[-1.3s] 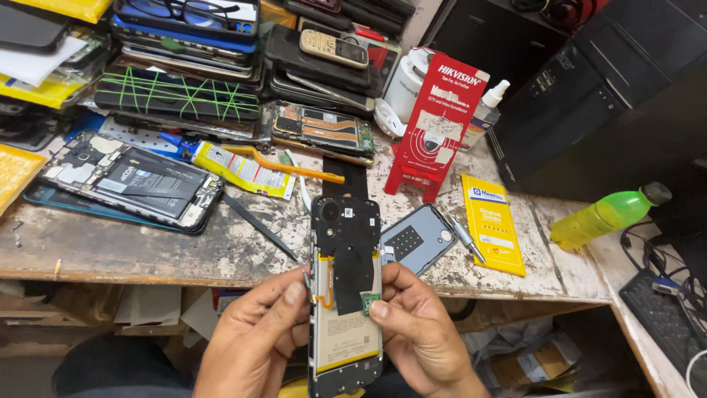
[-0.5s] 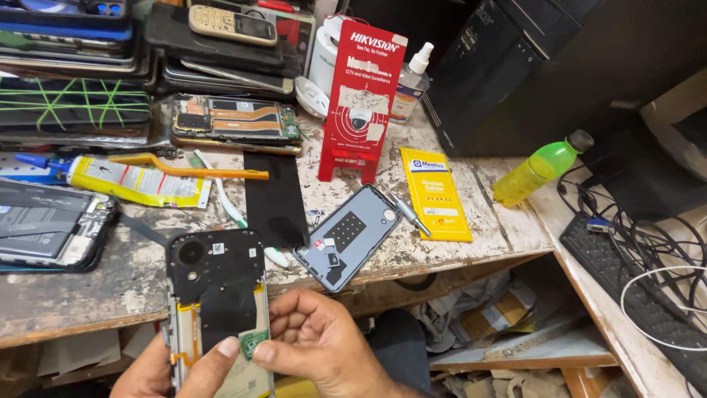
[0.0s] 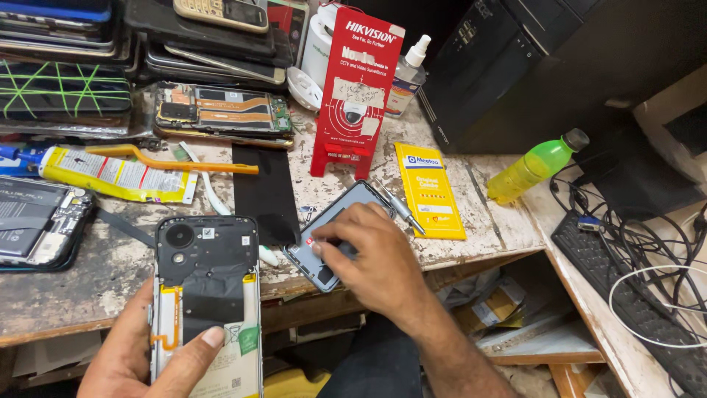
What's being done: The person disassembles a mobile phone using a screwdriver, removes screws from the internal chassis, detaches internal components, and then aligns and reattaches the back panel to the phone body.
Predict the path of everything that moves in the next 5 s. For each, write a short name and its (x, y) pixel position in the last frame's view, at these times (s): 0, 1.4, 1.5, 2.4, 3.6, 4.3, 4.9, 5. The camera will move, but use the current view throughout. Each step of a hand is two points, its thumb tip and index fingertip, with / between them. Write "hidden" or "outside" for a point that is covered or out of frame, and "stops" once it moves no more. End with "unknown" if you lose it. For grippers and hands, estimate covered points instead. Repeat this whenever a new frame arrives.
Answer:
phone body with black internal chassis: (208, 318) (231, 304) (230, 305) (267, 305) (271, 314) (271, 310) (264, 315) (260, 310)
SIM tray with SIM cards: hidden (325, 248) (326, 248) (280, 313) (284, 326) (283, 327) (286, 317) (302, 308)
left hand: (212, 332)/(189, 271) (237, 315)/(226, 248) (240, 313)/(233, 257) (287, 325)/(286, 331) (294, 340)/(289, 337) (290, 337)/(287, 341) (287, 347)/(281, 328) (278, 352)/(272, 329)
right hand: (317, 248)/(319, 236) (332, 268)/(333, 231) (333, 266)/(334, 232) (300, 351)/(289, 287) (297, 326)/(285, 307) (296, 322)/(292, 311) (293, 317)/(288, 299) (310, 304)/(306, 287)

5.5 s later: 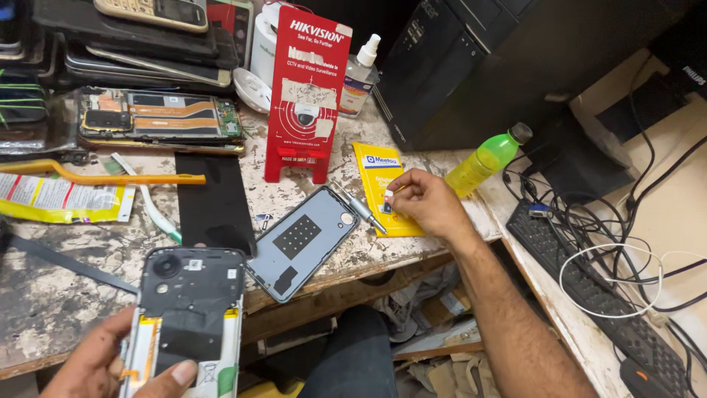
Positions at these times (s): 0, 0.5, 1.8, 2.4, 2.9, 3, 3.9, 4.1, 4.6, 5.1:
phone body with black internal chassis: (188, 337) (121, 337) (142, 354) (191, 341) (184, 338) (183, 335) (193, 319) (188, 319) (189, 317) (192, 312)
blue phone back panel: (302, 242) (302, 242) (319, 249) (338, 237) (302, 247) (277, 263) (148, 332) (138, 334) (226, 270) (180, 298)
left hand: (178, 356)/(142, 308) (135, 352)/(112, 323) (115, 317)/(186, 286) (117, 322)/(193, 284) (103, 334)/(175, 283) (115, 329)/(173, 284) (180, 320)/(148, 259) (178, 318)/(142, 257) (146, 326)/(151, 261) (161, 323)/(144, 260)
right hand: (392, 203)/(391, 191) (405, 194)/(407, 185) (350, 284)/(352, 252) (388, 261)/(357, 240) (371, 255)/(321, 231) (340, 285)/(311, 237) (244, 383)/(227, 324) (248, 376)/(229, 322) (310, 295)/(286, 254) (273, 338)/(260, 285)

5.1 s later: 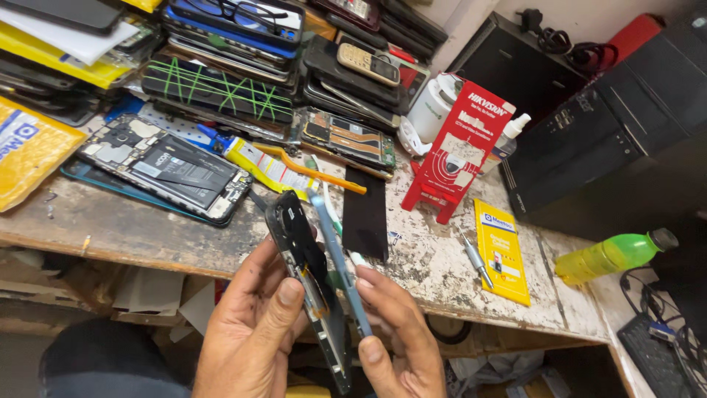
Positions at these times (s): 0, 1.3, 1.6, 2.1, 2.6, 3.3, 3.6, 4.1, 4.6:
phone body with black internal chassis: (309, 287) (312, 278) (315, 277) (318, 276) (318, 274) (305, 287) (296, 285) (247, 286) (245, 299)
blue phone back panel: (340, 265) (320, 268) (321, 267) (322, 270) (322, 272) (309, 280) (299, 279) (247, 284) (245, 297)
left hand: (292, 285)/(287, 234) (309, 277)/(287, 232) (316, 280)/(291, 228) (315, 281)/(284, 221) (315, 275)/(284, 221) (286, 280)/(271, 223) (292, 275)/(272, 229) (235, 297)/(216, 225) (232, 316)/(222, 245)
right hand: (365, 337)/(364, 288) (346, 346)/(341, 298) (346, 346)/(341, 300) (344, 351)/(342, 301) (345, 345)/(340, 296) (317, 356)/(328, 292) (304, 350)/(315, 295) (357, 319)/(344, 310) (348, 323)/(335, 311)

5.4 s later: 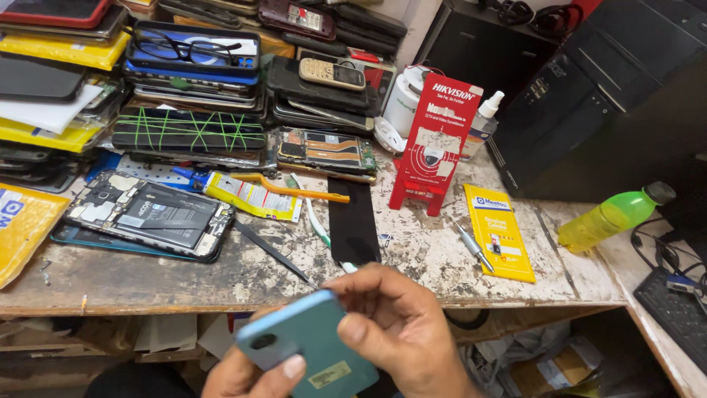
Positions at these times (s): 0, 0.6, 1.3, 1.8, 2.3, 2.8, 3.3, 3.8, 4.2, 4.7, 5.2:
phone body with black internal chassis: (309, 352) (347, 338) (353, 337) (349, 342) (341, 335) (338, 333) (343, 340) (352, 350) stops
blue phone back panel: (309, 349) (349, 336) (358, 335) (351, 338) (341, 326) (339, 321) (344, 322) (352, 332) (354, 335) stops
left hand: (295, 357)/(296, 315) (341, 334)/(332, 285) (316, 298)/(334, 253) (299, 329)/(297, 308) (322, 350)/(324, 318) (301, 335)/(301, 308) (312, 343)/(309, 310) (327, 357)/(324, 322) (334, 353)/(329, 324) (343, 352)/(341, 324) (331, 356)/(325, 333)
right hand: (350, 324)/(337, 302) (381, 275)/(381, 248) (378, 256)/(368, 236) (386, 288)/(342, 287) (367, 348)/(376, 317) (380, 343)/(391, 309) (385, 339)/(394, 318) (375, 353)/(383, 323) (381, 347)/(391, 328) (386, 342)/(392, 320) (397, 345)/(398, 324)

